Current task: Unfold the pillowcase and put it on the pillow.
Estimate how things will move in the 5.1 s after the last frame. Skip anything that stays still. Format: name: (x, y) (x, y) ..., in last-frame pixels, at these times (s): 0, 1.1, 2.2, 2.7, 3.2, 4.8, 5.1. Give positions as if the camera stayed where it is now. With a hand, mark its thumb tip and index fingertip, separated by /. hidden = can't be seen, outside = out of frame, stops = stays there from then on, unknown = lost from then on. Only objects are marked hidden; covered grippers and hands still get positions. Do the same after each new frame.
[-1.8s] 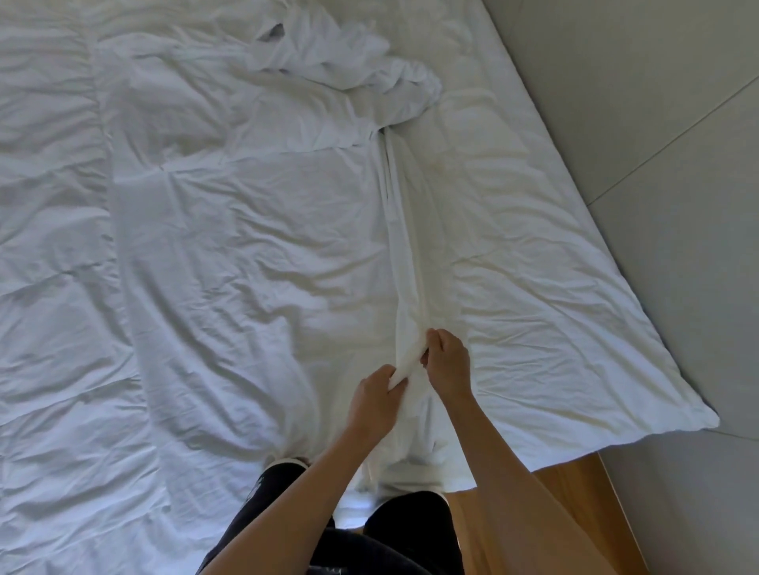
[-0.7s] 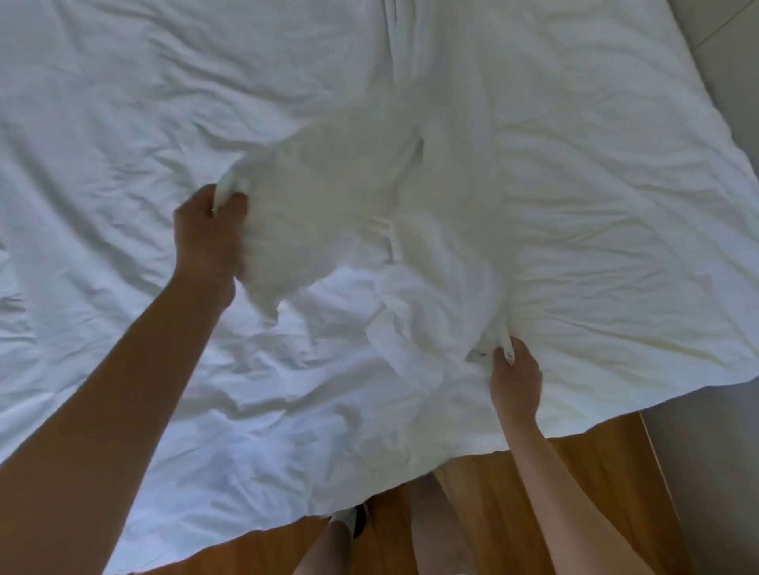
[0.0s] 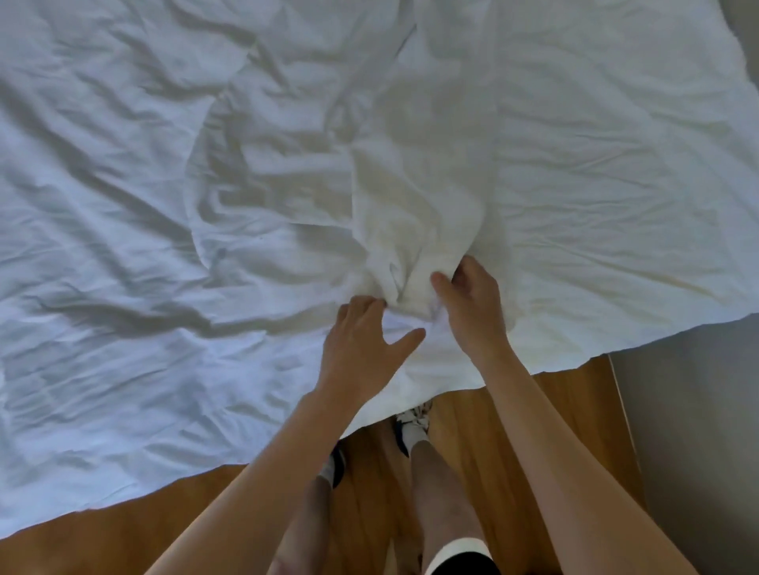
white duvet cover: (320, 166) (277, 105) (175, 128) (341, 107) (342, 123) outside outside
left hand: (416, 325)/(386, 297) (242, 180)/(229, 193) (79, 302)/(70, 321) (198, 266)/(193, 261) (228, 212)/(188, 198) outside outside
right hand: (431, 276)/(433, 281) (413, 202)/(460, 169) (195, 232)/(217, 234) (672, 187)/(677, 191) (508, 160)/(529, 118) (181, 262)/(232, 228) (193, 235)/(242, 239)

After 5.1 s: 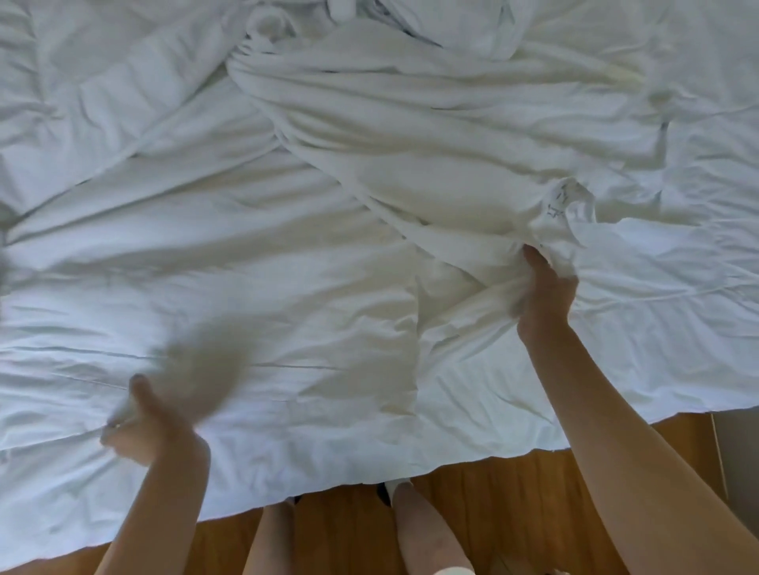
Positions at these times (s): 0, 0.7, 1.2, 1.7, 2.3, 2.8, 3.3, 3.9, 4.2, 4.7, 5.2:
white duvet cover: (332, 178) (299, 142) outside hidden hidden hidden hidden hidden hidden hidden hidden
left hand: (139, 377)/(129, 413) (12, 365)/(28, 378) outside unknown
right hand: (525, 246)/(540, 253) (458, 391)/(451, 403) outside outside outside outside outside outside outside unknown

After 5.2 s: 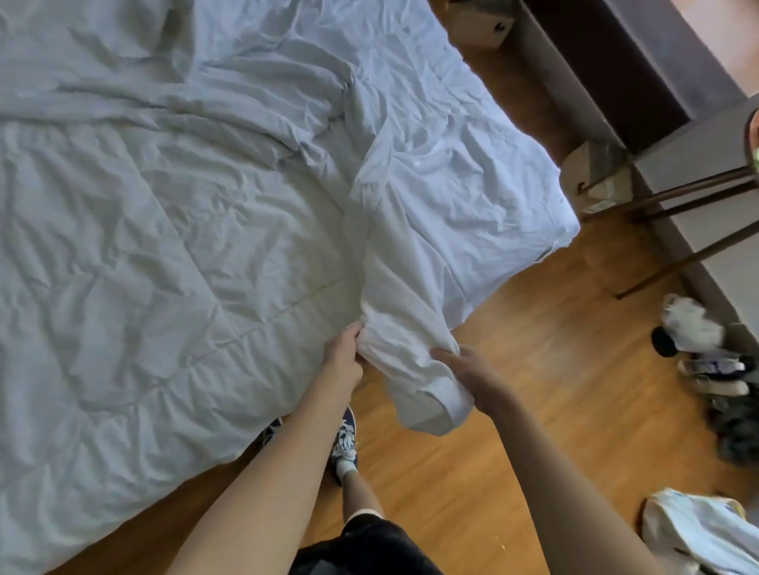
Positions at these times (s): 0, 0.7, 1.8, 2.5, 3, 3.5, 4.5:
white duvet cover: (379, 166) (370, 162) (300, 218) outside outside (243, 262) (243, 262)
left hand: (369, 327)/(374, 325) (379, 414)/(378, 414) (82, 463)/(90, 477) outside outside outside outside
right hand: (429, 354)/(427, 361) (376, 368)/(379, 374) (204, 414)/(231, 401) outside outside outside outside

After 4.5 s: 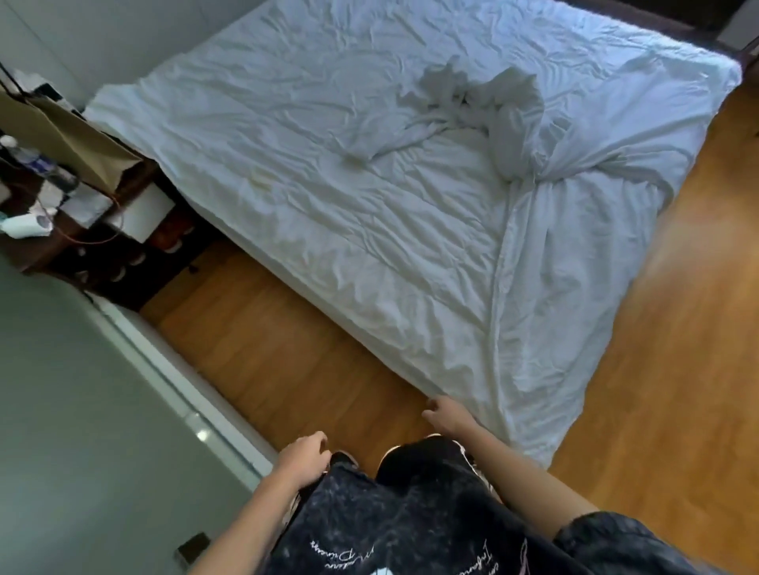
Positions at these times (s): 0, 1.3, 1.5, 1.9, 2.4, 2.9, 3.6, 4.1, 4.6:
white duvet cover: (546, 178) (546, 178) (546, 178) (546, 178) (506, 143) (522, 150) (485, 105) (489, 124) (488, 127)
left hand: (327, 446)/(325, 441) (342, 126)/(345, 132) (364, 115)/(370, 119) (406, 129)/(408, 110) (396, 59)/(396, 60) (431, 79)/(449, 58) (384, 3)/outside (402, 109)/(405, 114) (433, 42)/(433, 41)
right hand: (425, 412)/(428, 410) (388, 168)/(393, 176) (385, 169)/(389, 178) (407, 146)/(412, 153) (387, 127)/(389, 135) (407, 125)/(409, 131) (396, 103)/(397, 107) (446, 135)/(455, 152) (469, 141)/(465, 170)

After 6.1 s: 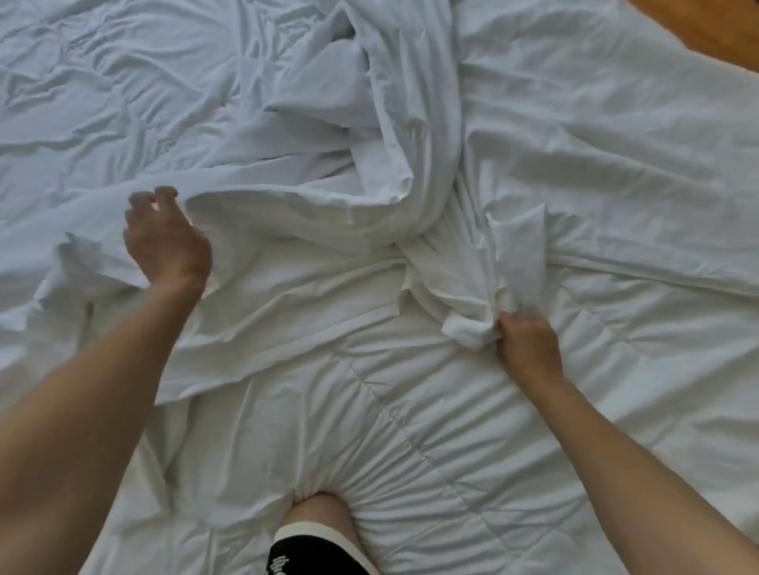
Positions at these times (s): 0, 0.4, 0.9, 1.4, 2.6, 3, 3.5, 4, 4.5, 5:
white duvet cover: (391, 202) (383, 213) (400, 301) (320, 473) (504, 315) (546, 389) (557, 408) (683, 344) (747, 304) (661, 355)
left hand: (176, 225)/(169, 206) (271, 349)/(267, 349) (293, 522)/(288, 558) outside (469, 531)/(468, 510) outside outside outside outside outside
right hand: (510, 344)/(506, 342) (502, 314)/(500, 310) (564, 372)/(556, 369) (561, 521)/(548, 520) (745, 306)/(730, 301) outside outside outside outside outside

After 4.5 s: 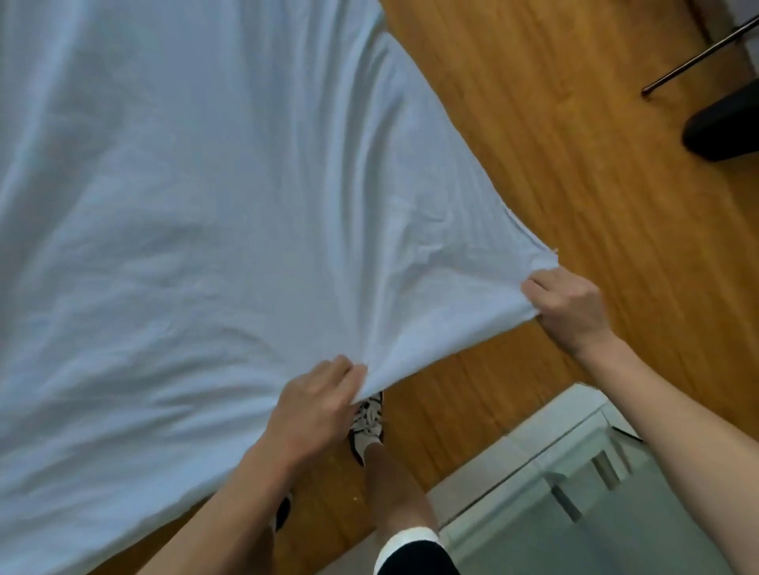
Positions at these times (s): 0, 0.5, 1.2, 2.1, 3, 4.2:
white duvet cover: (237, 225) (156, 273) outside outside outside outside
left hand: (344, 391)/(361, 370) (272, 418)/(282, 401) outside outside outside outside
right hand: (545, 294)/(531, 298) (445, 301)/(435, 278) outside outside outside outside

